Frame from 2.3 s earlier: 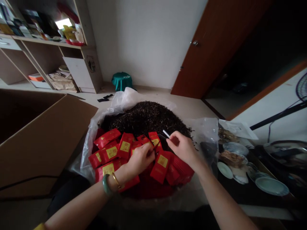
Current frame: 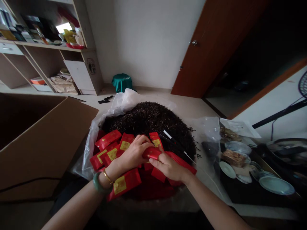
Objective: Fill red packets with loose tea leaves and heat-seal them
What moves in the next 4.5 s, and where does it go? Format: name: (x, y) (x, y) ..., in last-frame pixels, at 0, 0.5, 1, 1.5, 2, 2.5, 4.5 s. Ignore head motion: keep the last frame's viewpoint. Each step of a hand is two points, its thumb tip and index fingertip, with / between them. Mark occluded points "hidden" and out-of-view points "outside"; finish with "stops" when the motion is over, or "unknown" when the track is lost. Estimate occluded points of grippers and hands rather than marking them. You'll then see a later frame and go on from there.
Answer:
red packet with gold label: (152, 153) (152, 153) (149, 146) (145, 138) (141, 135) (140, 132) (135, 129)
left hand: (150, 154)/(155, 147) (153, 162)/(152, 148) (151, 154)/(150, 142) (148, 146)/(145, 135) (145, 141)/(141, 132) (145, 138)/(140, 129) (140, 133)/(135, 125)

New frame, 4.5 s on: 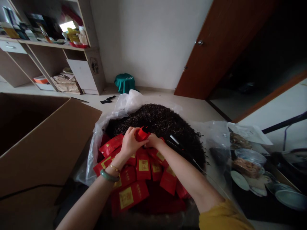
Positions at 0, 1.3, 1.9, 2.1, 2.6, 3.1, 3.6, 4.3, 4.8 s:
red packet with gold label: (141, 135) (145, 136) (144, 139) (144, 138) (144, 140) (148, 144) (149, 145) (149, 145) (150, 149)
left hand: (147, 139)/(141, 130) (151, 143)/(144, 132) (148, 142)/(145, 133) (148, 143)/(146, 133) (150, 143)/(145, 134) (151, 138)/(150, 139) (150, 137)/(148, 138) (148, 136)/(144, 138) (156, 144)/(152, 143)
right hand: (146, 146)/(141, 139) (153, 133)/(148, 133) (147, 147)/(145, 142) (147, 143)/(147, 145) (151, 142)/(149, 140) (155, 136)/(155, 140) (152, 139)/(153, 141) (153, 137)/(154, 137) (155, 141)/(156, 142)

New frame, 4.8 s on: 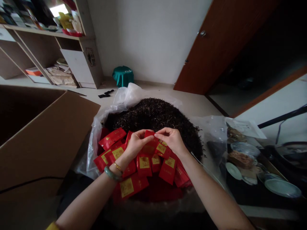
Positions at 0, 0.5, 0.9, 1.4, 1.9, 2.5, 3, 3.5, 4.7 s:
red packet with gold label: (150, 142) (151, 143) (150, 143) (151, 145) (153, 151) (153, 152) (153, 153) (151, 152) (134, 147)
black handheld heat sealer: hidden (179, 147) (177, 139) (178, 141) (168, 145) (169, 145) (168, 144) (172, 138) (178, 140)
left hand: (155, 136)/(152, 136) (161, 145)/(157, 143) (160, 144)/(156, 143) (161, 147)/(157, 146) (164, 154)/(159, 153) (164, 154)/(160, 152) (164, 154)/(158, 155) (162, 144)/(157, 145) (134, 132)/(132, 136)
right hand: (154, 134)/(156, 135) (160, 132)/(157, 130) (175, 143)/(175, 134) (173, 144)/(169, 132) (164, 150)/(161, 141) (166, 149)/(162, 139) (163, 148)/(160, 141) (164, 142)/(163, 134) (168, 143)/(172, 138)

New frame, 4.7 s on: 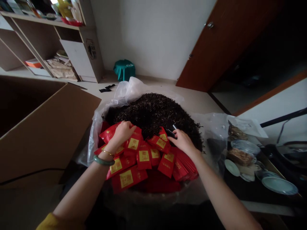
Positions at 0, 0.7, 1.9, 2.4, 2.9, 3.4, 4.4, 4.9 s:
red packet with gold label: (134, 141) (137, 137) (132, 144) (125, 141) (123, 141) (97, 149) (78, 215) (86, 200)
red packet with gold label: (160, 144) (154, 136) hidden hidden hidden hidden hidden hidden
left hand: (134, 126)/(133, 130) (140, 121)/(138, 123) (141, 124)/(140, 125) (133, 120)/(132, 120) (129, 118)/(128, 118) (111, 121)/(109, 121) (94, 173)/(97, 168) (101, 162)/(104, 158)
right hand: (168, 138)/(172, 134) (157, 138)/(161, 137) (148, 134)/(149, 128) (135, 148)/(136, 140) unknown

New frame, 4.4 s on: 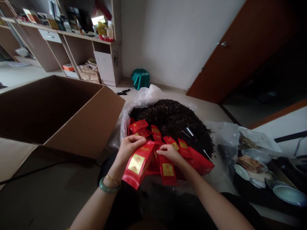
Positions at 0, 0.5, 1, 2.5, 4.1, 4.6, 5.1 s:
red packet with gold label: (137, 164) (140, 157) (139, 160) (51, 125) hidden hidden hidden
left hand: (148, 140)/(143, 141) (150, 135)/(147, 136) (149, 137)/(144, 138) (19, 100)/(15, 97) unknown
right hand: (157, 152)/(160, 153) (171, 156)/(176, 159) (162, 161)/(165, 163) (68, 99)/(66, 102) (177, 142)/(180, 140) (180, 131)/(178, 135) (180, 129)/(178, 132)

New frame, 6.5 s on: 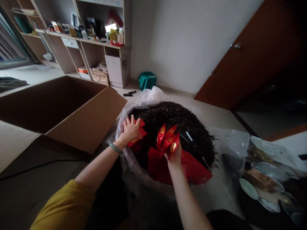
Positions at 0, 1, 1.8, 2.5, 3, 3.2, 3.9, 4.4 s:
red packet with gold label: (140, 125) (129, 120) hidden hidden hidden hidden hidden hidden
flat red packet with gold label: hidden hidden hidden (178, 153) (176, 145) stops
left hand: (143, 140)/(140, 120) (126, 117)/(127, 116) unknown
right hand: (175, 133)/(164, 132) (148, 115)/(139, 116) (74, 95)/(71, 98) (173, 138)/(171, 136) (177, 149)/(174, 144) (177, 143)/(172, 142) (181, 142)/(181, 133) (179, 143)/(181, 149)

